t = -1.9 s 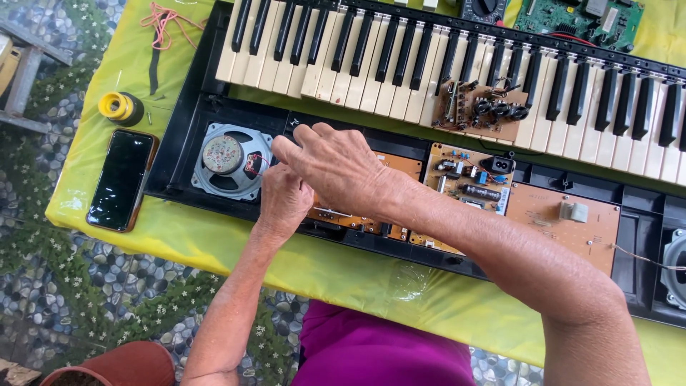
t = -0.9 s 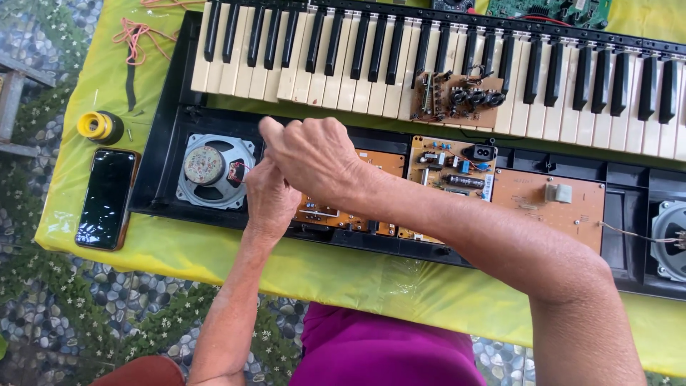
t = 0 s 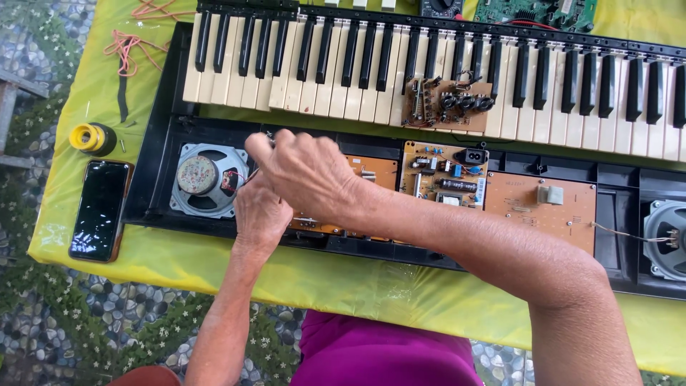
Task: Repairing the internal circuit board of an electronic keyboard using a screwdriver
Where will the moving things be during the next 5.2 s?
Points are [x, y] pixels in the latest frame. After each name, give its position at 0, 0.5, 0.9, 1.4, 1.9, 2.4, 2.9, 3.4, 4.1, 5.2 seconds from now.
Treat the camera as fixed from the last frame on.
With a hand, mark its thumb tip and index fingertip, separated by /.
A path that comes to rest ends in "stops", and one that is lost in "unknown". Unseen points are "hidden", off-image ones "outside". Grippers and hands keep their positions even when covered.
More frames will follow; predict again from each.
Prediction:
clear-handled screwdriver with brass cap: hidden hidden hidden [281, 162] [330, 129] [313, 167] [268, 220] [269, 219] hidden hidden
left hand: [281, 187]/[284, 189] [291, 185]/[282, 183] [298, 183]/[290, 185] [293, 182]/[290, 181] [304, 152]/[302, 157] [302, 193]/[303, 180] [277, 227]/[274, 227] [275, 224]/[277, 226] [272, 226]/[282, 223] [282, 220]/[280, 217]
right hand: [272, 164]/[271, 154] [265, 173]/[261, 167] [283, 170]/[257, 157] [271, 179]/[273, 160] [331, 143]/[327, 127] [290, 185]/[294, 162] [256, 237]/[262, 220] [256, 234]/[266, 220] [262, 221]/[265, 219] [265, 215]/[262, 217]

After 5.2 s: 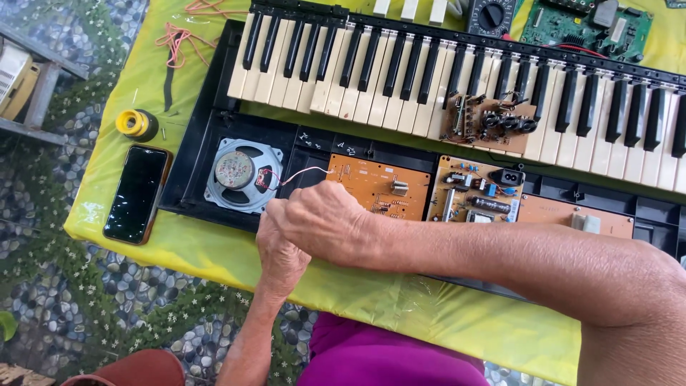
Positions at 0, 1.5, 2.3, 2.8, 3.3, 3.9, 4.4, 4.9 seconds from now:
left hand: [313, 223]/[311, 219] [292, 231]/[300, 226] [290, 239]/[297, 231] [297, 235]/[294, 228] [297, 231]/[292, 234] [307, 238]/[290, 249] [343, 251]/[332, 216] [431, 239]/[462, 194]
right hand: [299, 216]/[296, 218] [302, 219]/[299, 215] [294, 232]/[288, 230] [295, 236]/[288, 229] [295, 229]/[295, 230] [301, 231]/[303, 235] [366, 232]/[379, 232] outside

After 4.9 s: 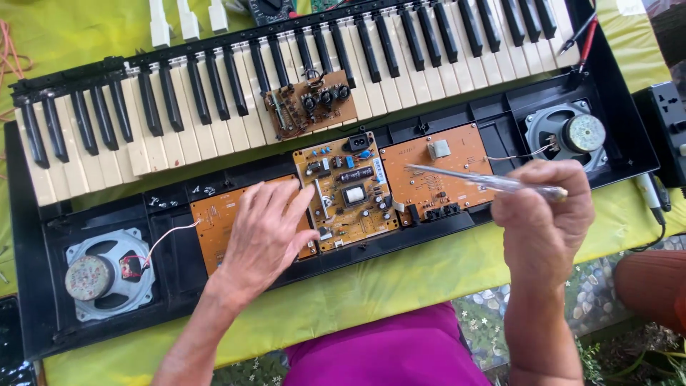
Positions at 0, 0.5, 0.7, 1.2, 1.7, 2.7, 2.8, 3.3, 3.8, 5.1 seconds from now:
clear-handled screwdriver with brass cap: [493, 182] [472, 188] [438, 185] [406, 208] [397, 198] [377, 192] [369, 200] [346, 227] [275, 277] [207, 289]
left hand: [315, 238]/[311, 188] [339, 220]/[323, 158] [341, 219]/[323, 159] [338, 216]/[325, 158] [336, 219]/[322, 162] [337, 217]/[322, 155] [339, 216]/[322, 155] [307, 179]/[310, 160] [236, 268]/[252, 254] [202, 294]/[204, 286]
right hand: [506, 188]/[530, 182] [503, 186]/[505, 184] [456, 186]/[466, 180] [406, 212]/[414, 203] [397, 192]/[402, 190] [364, 194]/[367, 188] [358, 201]/[361, 194] [339, 234]/[341, 219] [260, 292]/[255, 277] [190, 306]/[187, 293]

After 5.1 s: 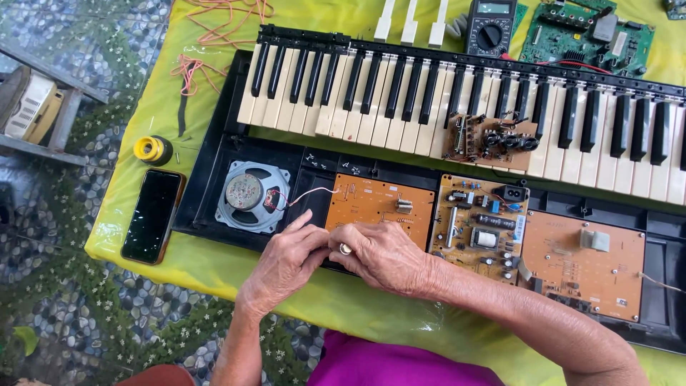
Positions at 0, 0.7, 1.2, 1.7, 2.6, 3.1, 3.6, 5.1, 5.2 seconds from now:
clear-handled screwdriver with brass cap: [343, 249] [335, 248] [313, 251] [308, 247] [308, 248] hidden hidden hidden hidden
left hand: [330, 250]/[336, 245] [329, 250]/[330, 246] [320, 249]/[322, 247] [313, 255]/[321, 262] [324, 254]/[322, 234] [327, 238]/[321, 244] [314, 249]/[306, 246] [304, 254]/[314, 249] [309, 253]/[314, 251]
right hand: [332, 255]/[334, 244] [324, 254]/[332, 245] [304, 258]/[319, 245] [297, 254]/[319, 242] [300, 255]/[318, 242] [312, 249]/[324, 246] [299, 253]/[309, 241] [318, 228]/[312, 229] [329, 226]/[321, 231]

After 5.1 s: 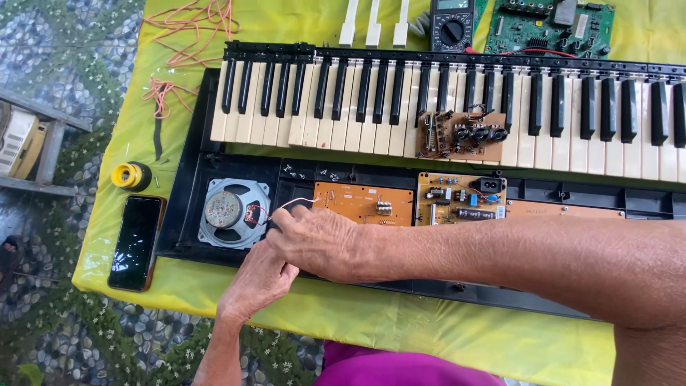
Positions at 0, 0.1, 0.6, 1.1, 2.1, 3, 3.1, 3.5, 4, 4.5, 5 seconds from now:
clear-handled screwdriver with brass cap: hidden hidden hidden [505, 195] [402, 246] [363, 249] [363, 249] hidden hidden hidden hidden
left hand: [287, 265]/[297, 259] [292, 264]/[298, 261] [309, 258]/[296, 262] [300, 252]/[298, 259] [381, 254]/[378, 246] [367, 248]/[353, 249] [366, 247]/[350, 249] [354, 249]/[349, 251] [343, 249]/[350, 252] [342, 251]/[343, 253] [339, 243]/[350, 246]
right hand: [293, 239]/[287, 240] [303, 236]/[297, 241] [366, 217]/[349, 218] [525, 200]/[525, 193] [385, 269]/[389, 234] [348, 261]/[352, 250] [346, 262]/[351, 250] [343, 247]/[365, 247] [344, 256]/[335, 263] [345, 257]/[336, 250] [353, 243]/[347, 248]

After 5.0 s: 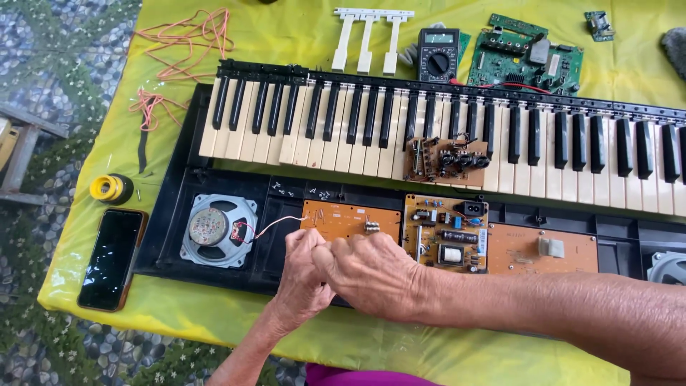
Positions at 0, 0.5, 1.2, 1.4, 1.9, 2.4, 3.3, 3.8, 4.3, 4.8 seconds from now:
clear-handled screwdriver with brass cap: hidden hidden [325, 271] [274, 261] [299, 256] [267, 230] [265, 219] [352, 223] [373, 275] [361, 280]
left hand: [329, 260]/[341, 263] [324, 274]/[337, 267] [353, 268]/[339, 264] [312, 255]/[306, 252] [341, 245]/[334, 246] [308, 217]/[304, 219] [298, 206]/[294, 211] [363, 244]/[340, 238] [345, 283]/[345, 277] [337, 282]/[339, 277]
right hand: [345, 260]/[339, 266] [343, 284]/[326, 281] [320, 297]/[331, 252] [352, 264]/[356, 271] [336, 268]/[349, 272] [338, 278]/[350, 276] [334, 201]/[342, 205] [334, 251]/[331, 231] [365, 284]/[360, 276] [352, 289]/[348, 281]

